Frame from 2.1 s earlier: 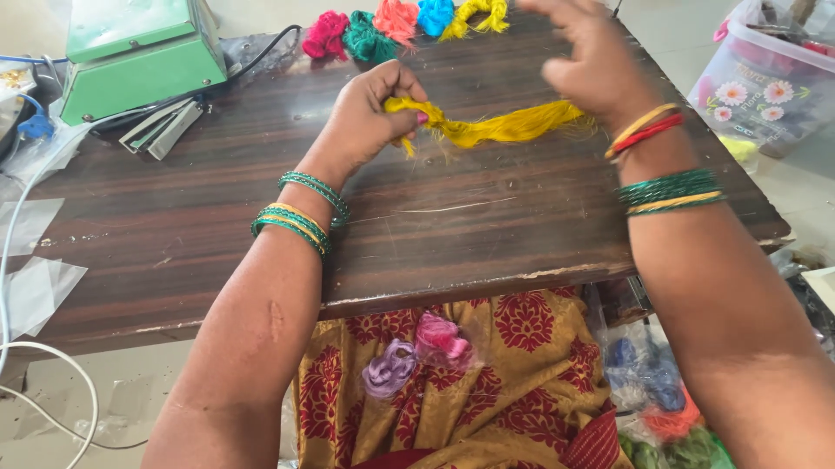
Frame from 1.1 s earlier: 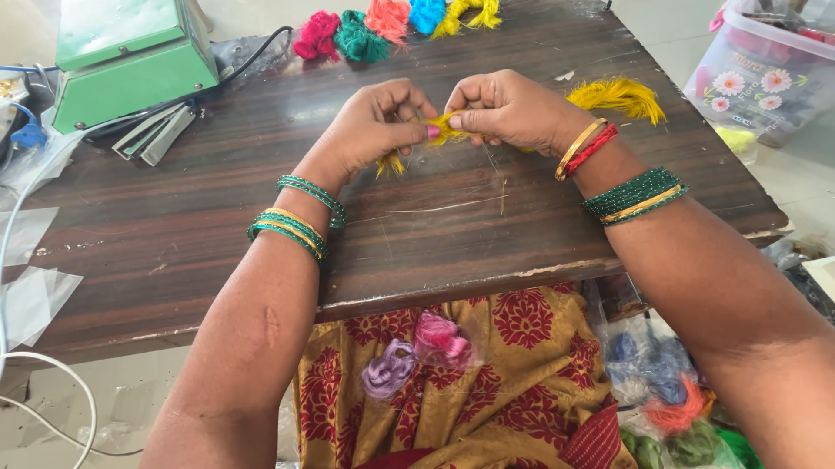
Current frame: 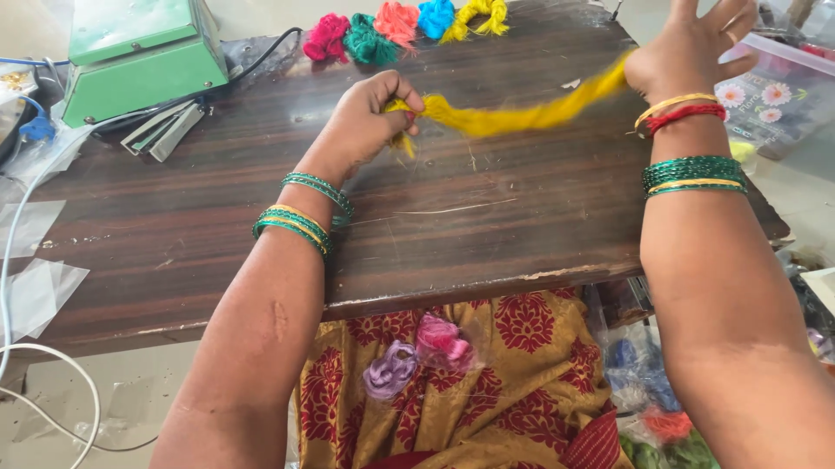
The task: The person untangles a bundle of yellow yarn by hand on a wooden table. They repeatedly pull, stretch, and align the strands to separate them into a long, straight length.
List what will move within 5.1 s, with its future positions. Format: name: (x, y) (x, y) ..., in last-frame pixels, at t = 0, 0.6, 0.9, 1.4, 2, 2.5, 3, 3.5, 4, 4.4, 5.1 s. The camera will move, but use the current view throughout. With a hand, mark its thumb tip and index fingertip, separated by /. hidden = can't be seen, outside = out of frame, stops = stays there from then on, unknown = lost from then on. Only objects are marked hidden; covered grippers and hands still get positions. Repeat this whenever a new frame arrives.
long yellow yarn bundle: (509, 121) (475, 78) (544, 98) (560, 119) (488, 113) (530, 102) (530, 127) (577, 104) (531, 128) (560, 118) (529, 117)
left hand: (408, 118)/(416, 105) (393, 92)/(391, 81) (408, 118)/(407, 105) (425, 126)/(436, 102) (387, 107)/(385, 88) (427, 89)/(422, 84) (417, 120)/(413, 107) (427, 115)/(422, 97) (408, 114)/(405, 99) (425, 110)/(425, 106) (412, 131)/(409, 128)
right hand: (654, 52)/outside (510, 83)/(474, 67) outside (432, 134)/(414, 85) (570, 28)/(569, 24) (440, 127)/(419, 105) (621, 40)/(604, 20) (467, 113)/(443, 85) (566, 61)/(551, 44) (438, 120)/(431, 67) unknown

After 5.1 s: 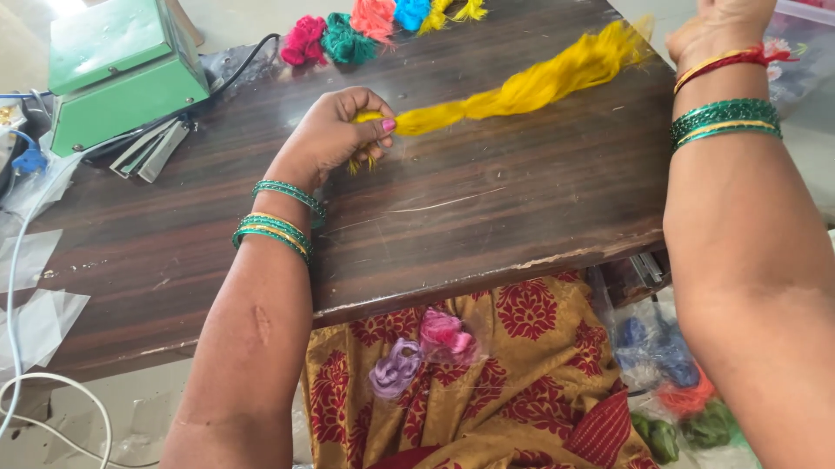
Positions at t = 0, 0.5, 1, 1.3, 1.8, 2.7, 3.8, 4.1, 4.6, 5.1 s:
long yellow yarn bundle: (509, 98) (462, 125) (455, 126) (479, 107) (476, 58) (428, 114) (456, 102) (457, 104) stops
left hand: (392, 124)/(390, 121) (386, 113)/(383, 112) (380, 113)/(378, 111) (354, 93)/(350, 94) (373, 79)/(371, 78) (291, 28)/(292, 34) (339, 125)/(331, 130) (322, 120)/(316, 121) (318, 119)/(315, 119) (311, 119)/(309, 118)

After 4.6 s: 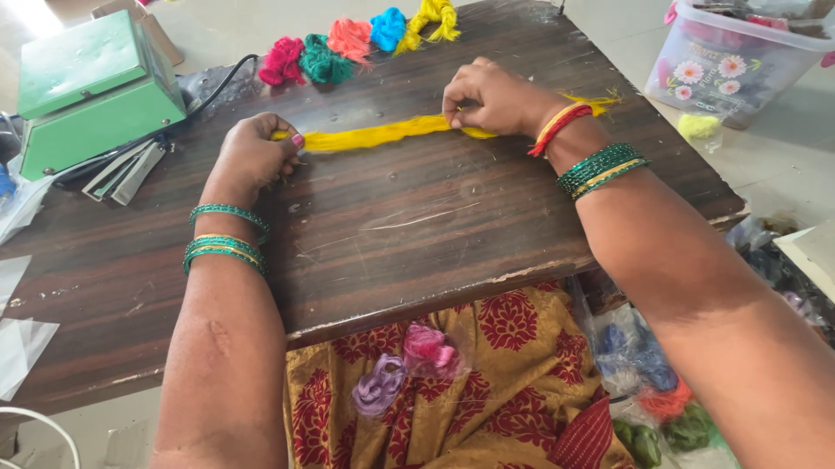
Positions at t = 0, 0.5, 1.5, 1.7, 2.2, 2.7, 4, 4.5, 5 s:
long yellow yarn bundle: (431, 124) (429, 125) (428, 102) (439, 101) (467, 103) (478, 114) (481, 111) (454, 83) (440, 136)
left hand: (298, 139)/(295, 138) (291, 139)/(288, 138) (297, 127)/(295, 129) (298, 126)/(295, 125) (387, 134)/(386, 124) (361, 140)/(360, 138) (359, 138)/(359, 135) (332, 122)/(326, 120) (358, 125)/(352, 123)
right hand: (456, 128)/(448, 115) (498, 82)/(492, 66) (509, 88)/(509, 79) (610, 35)/(602, 27) (387, 161)/(356, 101) (602, 56)/outside (385, 151)/(366, 67) (596, 32)/(589, 19) (409, 96)/(389, 59)

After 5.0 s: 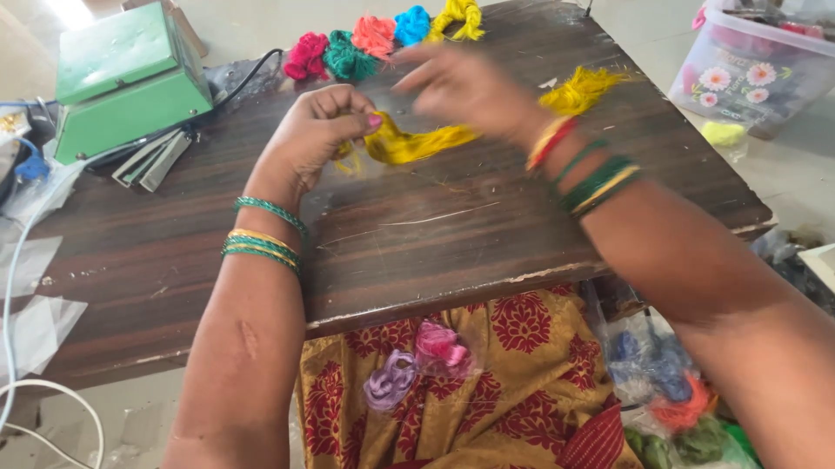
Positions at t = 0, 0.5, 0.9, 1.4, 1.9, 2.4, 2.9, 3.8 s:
long yellow yarn bundle: (457, 135) (434, 115) (393, 143) (415, 134) (406, 134) (408, 134) (408, 137) (416, 130)
left hand: (376, 122)/(370, 120) (333, 83)/(325, 80) (262, 86)/(256, 89) (290, 139)/(275, 143) (279, 138)/(270, 143) (278, 142)/(267, 144) (271, 132)/(261, 137) (348, 93)/(341, 92)
right hand: (428, 95)/(409, 57) (510, 99)/(493, 89) (502, 124)/(496, 106) (517, 85)/(497, 85) (459, 131)/(453, 132) (461, 116)/(450, 118) (466, 133)/(462, 133) (469, 79)/(459, 22)

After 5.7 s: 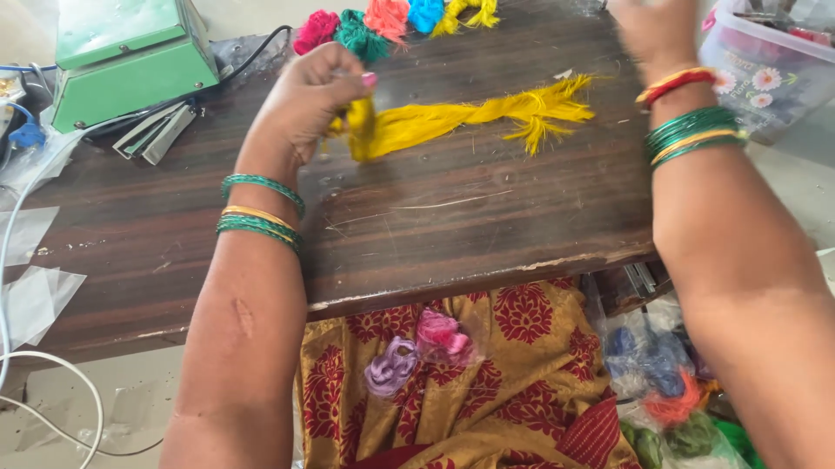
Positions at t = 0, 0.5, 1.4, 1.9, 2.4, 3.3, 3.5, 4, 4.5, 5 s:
long yellow yarn bundle: (444, 119) (463, 104) (462, 107) (484, 144) (553, 7) (459, 193) (479, 199) (473, 208) stops
left hand: (368, 78)/(355, 78) (383, 71)/(367, 67) (391, 67)/(378, 67) (452, 15)/(431, 28) outside (318, 199)/(313, 204) (318, 203)/(312, 207) (321, 204)/(316, 210) stops

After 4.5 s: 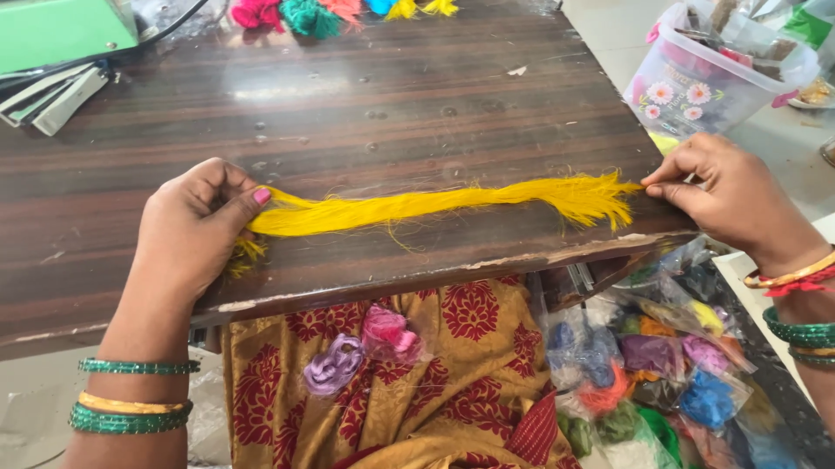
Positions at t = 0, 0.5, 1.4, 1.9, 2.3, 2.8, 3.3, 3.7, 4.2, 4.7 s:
long yellow yarn bundle: (431, 203) (428, 208) (407, 212) (429, 109) (442, 205) (486, 150) (499, 159) (448, 198) (457, 122) (437, 216)
left hand: (261, 194)/(254, 198) (258, 188)/(254, 195) (289, 140)/(282, 111) outside (354, 59)/(385, 26) (469, 63)/(476, 48) (354, 23)/(355, 16) (391, 44)/(397, 30) (413, 36)/(405, 41) (417, 66)/(405, 73)
right hand: (663, 189)/(655, 176) (708, 172)/(706, 171) (619, 189)/(602, 151) (518, 169)/(486, 175) (696, 143)/(676, 121) (489, 125)/(455, 96) (747, 158)/(720, 152) (671, 87)/(663, 42) (575, 145)/(550, 144) (632, 109)/(617, 63)

